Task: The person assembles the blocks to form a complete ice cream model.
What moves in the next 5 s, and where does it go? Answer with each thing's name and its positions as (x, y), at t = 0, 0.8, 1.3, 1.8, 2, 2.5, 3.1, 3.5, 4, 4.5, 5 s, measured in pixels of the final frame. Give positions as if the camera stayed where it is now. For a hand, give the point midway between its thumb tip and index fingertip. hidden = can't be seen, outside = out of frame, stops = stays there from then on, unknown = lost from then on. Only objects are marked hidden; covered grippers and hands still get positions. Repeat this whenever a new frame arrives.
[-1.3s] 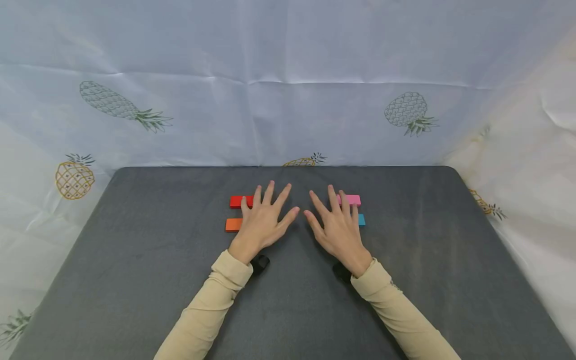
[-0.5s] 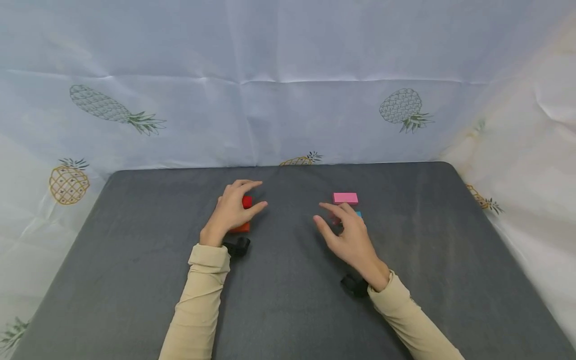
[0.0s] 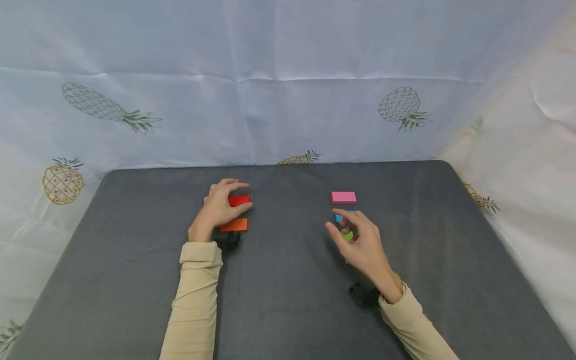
red block: (239, 201) (239, 199) (237, 199) (239, 197) (244, 195) (262, 198) (287, 209) (292, 213) (291, 213) (290, 220) (290, 222)
lime green block: (348, 237) (348, 244) (348, 245) (343, 243) (335, 242) (309, 240) (292, 243) stops
left hand: (247, 196) (242, 201) (237, 202) (238, 199) (243, 197) (264, 200) (289, 213) (294, 216) (290, 213) (288, 221) (287, 224)
right hand: (331, 222) (344, 236) (346, 241) (341, 241) (331, 240) (305, 236) (287, 240) stops

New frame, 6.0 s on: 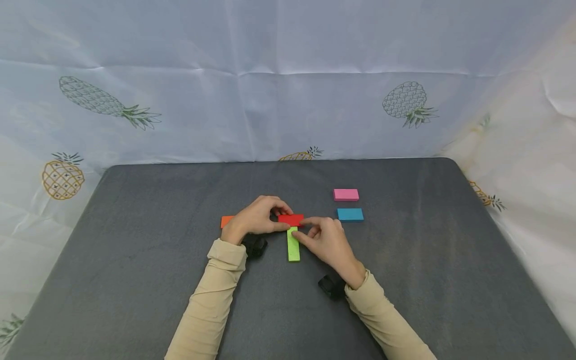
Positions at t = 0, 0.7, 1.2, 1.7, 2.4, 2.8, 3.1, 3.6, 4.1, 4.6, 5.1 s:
orange block: (227, 221) (227, 221) (227, 221) (227, 221) (230, 225) (232, 225) (232, 225) (243, 210) (257, 209) (263, 209) (265, 211)
left hand: (291, 223) (291, 223) (261, 217) (231, 219) (230, 225) (232, 225) (233, 223) (245, 211) (257, 209) (262, 210) (265, 211)

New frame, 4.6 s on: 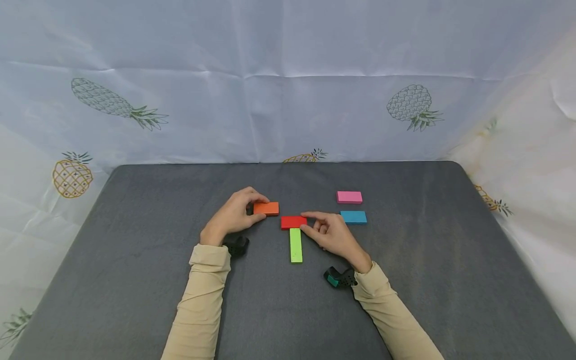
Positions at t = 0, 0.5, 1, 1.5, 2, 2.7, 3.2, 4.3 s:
orange block: (266, 208) (268, 210) (272, 211) (274, 210) (274, 211) (284, 210) (288, 210) (293, 210)
left hand: (265, 211) (268, 212) (272, 214) (268, 212) (262, 212) (273, 213) (278, 211) (283, 211)

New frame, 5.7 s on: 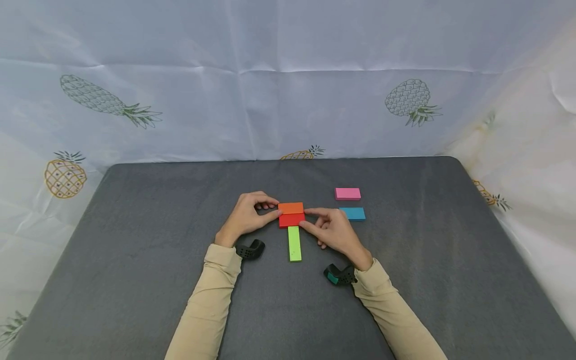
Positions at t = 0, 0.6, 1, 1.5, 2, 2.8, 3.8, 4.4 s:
blue block: (353, 213) (353, 213) (353, 213) (353, 213) (353, 213) (350, 214) (349, 211) (340, 203)
right hand: (301, 221) (316, 218) (336, 211) (345, 211) (353, 213) (356, 216) (352, 215) (342, 205)

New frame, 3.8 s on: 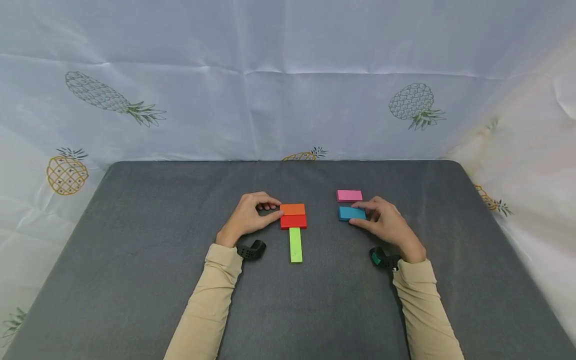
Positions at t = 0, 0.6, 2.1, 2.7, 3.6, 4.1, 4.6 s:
blue block: (352, 213) (343, 205) (317, 195) (314, 198) (312, 198) (310, 199) (305, 199)
right hand: (354, 217) (344, 207) (316, 197) (314, 200) (317, 196) (315, 199) (309, 199)

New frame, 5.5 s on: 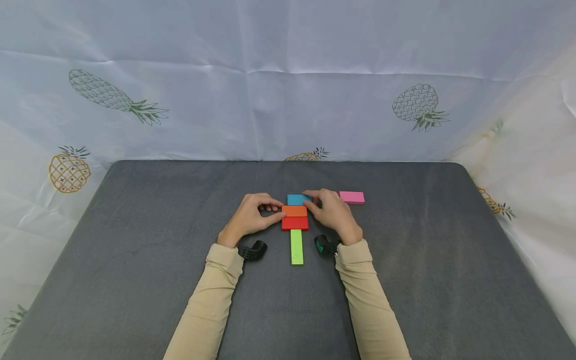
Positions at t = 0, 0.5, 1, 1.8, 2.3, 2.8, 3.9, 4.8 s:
right hand: (303, 199) (299, 199) (298, 199) (298, 199) (312, 193) (325, 191) (356, 196) (355, 198)

